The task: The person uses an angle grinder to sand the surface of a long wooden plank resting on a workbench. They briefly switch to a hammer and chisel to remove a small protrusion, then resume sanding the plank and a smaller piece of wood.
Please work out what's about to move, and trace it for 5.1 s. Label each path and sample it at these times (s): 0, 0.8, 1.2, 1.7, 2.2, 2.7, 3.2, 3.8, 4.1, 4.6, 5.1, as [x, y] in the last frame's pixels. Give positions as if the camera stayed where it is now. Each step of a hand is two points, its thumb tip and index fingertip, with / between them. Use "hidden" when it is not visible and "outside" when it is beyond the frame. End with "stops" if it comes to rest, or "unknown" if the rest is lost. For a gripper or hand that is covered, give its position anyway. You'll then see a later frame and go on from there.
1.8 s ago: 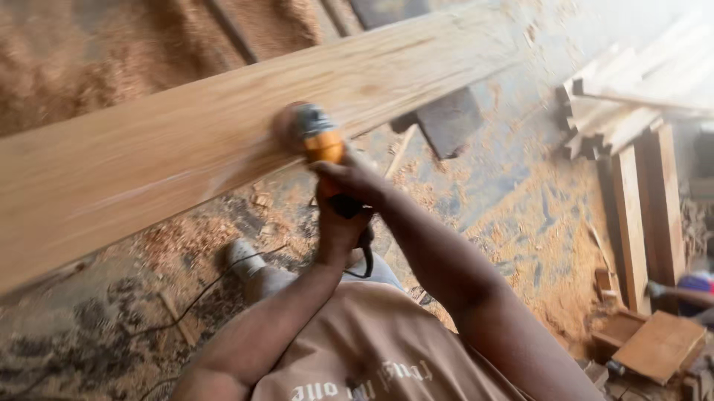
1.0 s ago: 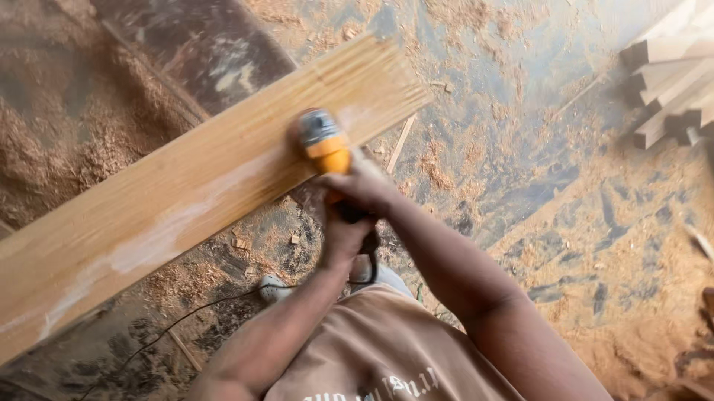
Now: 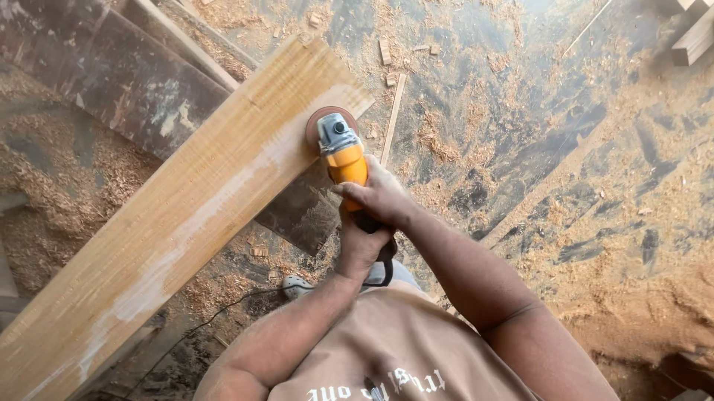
orange angle grinder: [345, 159] [349, 120] [329, 101] [370, 97] [306, 113] [232, 164] [282, 103] [316, 63] [260, 116] [297, 84] [314, 67]
left hand: [401, 210]/[374, 177] [396, 180]/[377, 155] [377, 158]/[358, 139] [415, 159]/[403, 139] [370, 157]/[357, 141] [301, 194]/[280, 183] [335, 152]/[320, 134] [357, 121]/[349, 105] [318, 152]/[304, 135] [351, 136]/[341, 120] [365, 131]/[353, 118]
right hand: [343, 181]/[356, 155] [336, 149]/[353, 128] [316, 128]/[328, 110] [358, 121]/[371, 107] [305, 135]/[311, 112] [240, 187]/[260, 156] [276, 121]/[287, 105] [306, 79]/[324, 66] [269, 139]/[287, 118] [292, 108]/[308, 95] [303, 96]/[324, 84]

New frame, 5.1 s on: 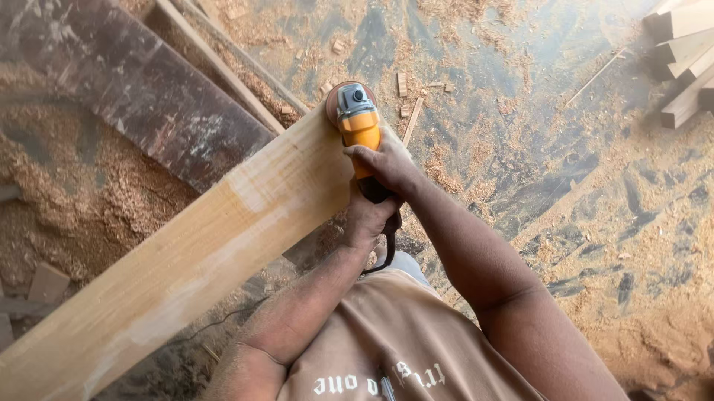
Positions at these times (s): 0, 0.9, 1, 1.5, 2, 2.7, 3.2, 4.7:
orange angle grinder: [360, 129] [186, 263] [206, 250] [347, 162] [244, 217] [365, 123] [223, 213] [277, 232]
left hand: [404, 196]/[391, 179] [256, 291]/[240, 277] [271, 282]/[252, 267] [390, 223]/[380, 199] [303, 258]/[291, 243] [407, 185]/[397, 162] [272, 259]/[264, 241] [324, 287]/[312, 260]
right hand: [347, 155]/[363, 140] [187, 292]/[203, 252] [203, 281]/[224, 245] [341, 179]/[355, 162] [250, 244]/[268, 213] [358, 140]/[372, 127] [222, 230]/[239, 206] [271, 251]/[290, 229]

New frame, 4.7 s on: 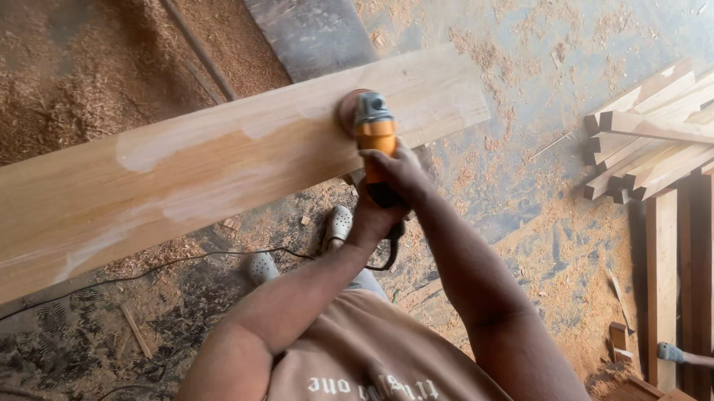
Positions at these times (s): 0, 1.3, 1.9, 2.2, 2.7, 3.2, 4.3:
orange angle grinder: [376, 137] [378, 160] [364, 179] [465, 149] [428, 165] [297, 221] [416, 149]
left hand: [415, 198]/[402, 174] [411, 226]/[397, 196] [415, 236]/[396, 212] [505, 203]/[490, 180] [457, 226]/[445, 199] [354, 274]/[328, 252] [453, 206]/[438, 187]
right hand: [367, 153]/[376, 145] [365, 175]/[379, 165] [357, 202]/[374, 186] [455, 162]/[459, 153] [417, 177]/[425, 166] [290, 253]/[308, 218] [416, 169]/[417, 157]

